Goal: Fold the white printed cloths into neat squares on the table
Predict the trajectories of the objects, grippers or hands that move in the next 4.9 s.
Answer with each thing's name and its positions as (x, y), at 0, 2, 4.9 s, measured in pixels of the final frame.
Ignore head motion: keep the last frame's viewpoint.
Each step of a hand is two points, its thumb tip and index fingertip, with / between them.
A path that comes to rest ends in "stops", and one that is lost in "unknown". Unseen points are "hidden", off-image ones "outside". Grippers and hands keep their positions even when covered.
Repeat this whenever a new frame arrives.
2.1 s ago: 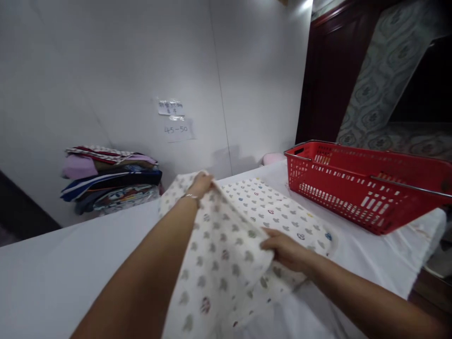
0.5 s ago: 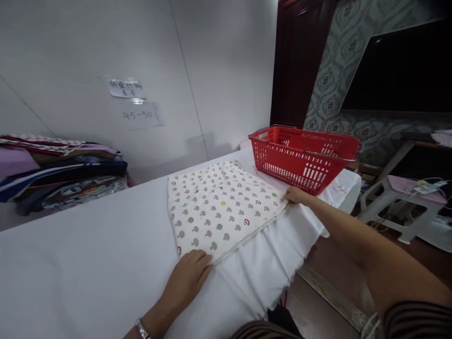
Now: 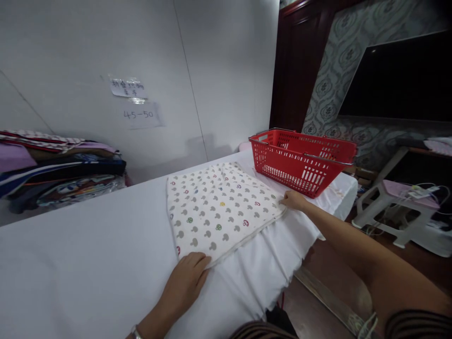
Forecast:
white mushroom-print cloth: (221, 204) (165, 245) (151, 248)
left hand: (206, 269)/(212, 261) (12, 290)/(29, 282) outside/(105, 336)
right hand: (281, 202)/(284, 200) (187, 322)/(184, 308) (240, 182)/(242, 181)

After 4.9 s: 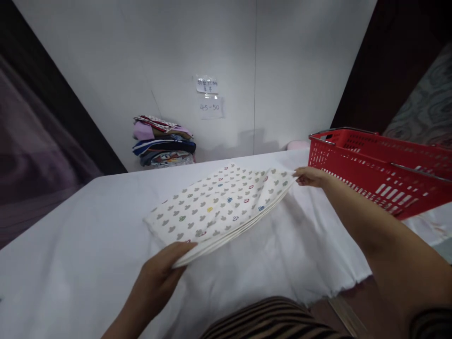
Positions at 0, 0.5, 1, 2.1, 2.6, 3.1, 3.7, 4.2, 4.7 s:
white mushroom-print cloth: (218, 206) (215, 222) (209, 120) (225, 202) stops
left hand: (189, 257)/(196, 246) (103, 200)/(110, 193) unknown
right hand: (293, 177)/(295, 176) (324, 163)/(314, 158) (287, 80)/(292, 74) (289, 224)/(289, 225) (263, 232)/(255, 231) (256, 230)/(250, 230) (257, 229)/(251, 230) stops

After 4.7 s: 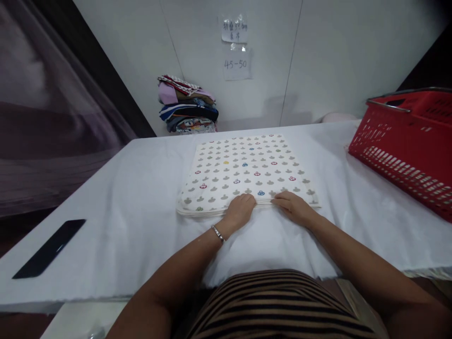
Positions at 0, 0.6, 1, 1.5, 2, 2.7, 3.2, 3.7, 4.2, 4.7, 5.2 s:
white mushroom-print cloth: (246, 171) (245, 172) (246, 173) (246, 172) (246, 173) (238, 175) (237, 175) (237, 174) (236, 175) (238, 175) (242, 174)
left hand: (253, 204)/(253, 206) (252, 206)/(255, 205) (254, 209)/(256, 209) (257, 206)/(256, 207) (256, 208)/(258, 211) (258, 206)/(260, 207) (257, 206)/(260, 208) (258, 207)/(261, 208) (258, 207)/(261, 207) (256, 208)/(263, 208) (258, 214)/(266, 213)
right hand: (280, 204)/(270, 203) (281, 200)/(272, 198) (281, 205)/(273, 205) (278, 203)/(272, 205) (280, 205)/(275, 206) (321, 194)/(320, 197) (311, 199)/(321, 203) (308, 194)/(318, 198) (308, 200)/(320, 204) (315, 195)/(324, 194) (311, 196)/(308, 184)

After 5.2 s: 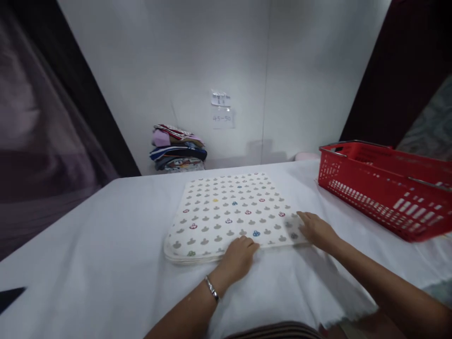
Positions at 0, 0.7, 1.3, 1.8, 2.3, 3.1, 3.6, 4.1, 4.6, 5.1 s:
left hand: (252, 253)/(259, 251) (197, 230)/(196, 219) (203, 192)/(198, 186) (209, 184)/(203, 181) (203, 186)/(199, 183) (199, 239)/(198, 225) (199, 271)/(202, 260) (223, 257)/(226, 254) (240, 253)/(243, 254) (241, 251)/(241, 255)
right hand: (298, 228)/(294, 216) (277, 216)/(273, 205) (249, 188)/(251, 181) (244, 181)/(247, 176) (250, 180)/(253, 175) (280, 223)/(277, 211) (284, 251)/(276, 246) (262, 247)/(255, 245) (266, 247)/(260, 250) (262, 250)/(255, 248)

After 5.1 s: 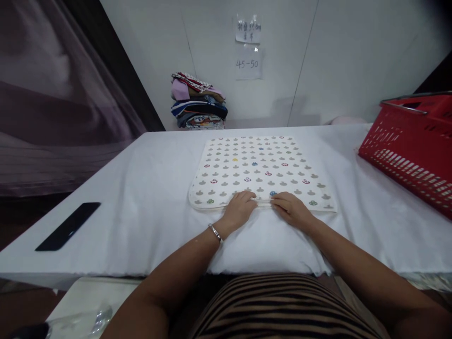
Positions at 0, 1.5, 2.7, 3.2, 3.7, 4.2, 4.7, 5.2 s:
left hand: (255, 204)/(255, 208) (255, 207)/(257, 209) (235, 209)/(235, 207) (235, 207)/(238, 207) (230, 211)/(234, 212) (232, 212)/(236, 212) (230, 209)/(236, 208) (230, 209)/(235, 206)
right hand: (275, 207)/(269, 204) (275, 209)/(271, 208) (275, 205)/(270, 204) (275, 206)/(268, 202) (273, 208)/(266, 206) (273, 211)/(265, 208) (319, 205)/(311, 201) (325, 204)/(338, 213)

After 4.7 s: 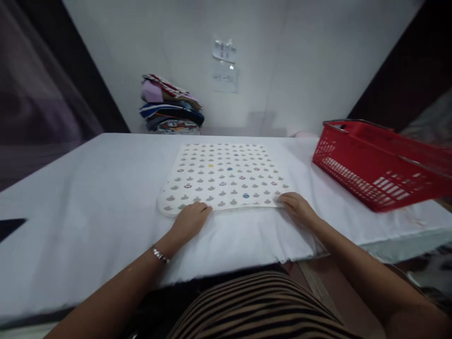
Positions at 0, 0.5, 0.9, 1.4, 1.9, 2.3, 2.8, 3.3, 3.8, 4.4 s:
white mushroom-print cloth: (224, 174) (224, 176) (224, 174) (223, 175) (224, 175) (227, 177) (226, 175) (227, 177) (227, 177) (227, 183)
left hand: (205, 213)/(211, 212) (205, 213)/(211, 210) (205, 213)/(211, 210) (205, 213)/(211, 210) (202, 211)/(208, 213) (205, 219)/(215, 220) (204, 216)/(211, 213) (198, 211)/(197, 197) (175, 204)/(180, 197) (163, 226)/(171, 220)
right hand: (284, 203)/(278, 200) (289, 203)/(299, 209) (288, 190)/(298, 197) (287, 202)/(299, 208) (291, 201)/(298, 204) (296, 201)/(302, 199) (296, 199)/(295, 192) (283, 203)/(280, 193) unknown

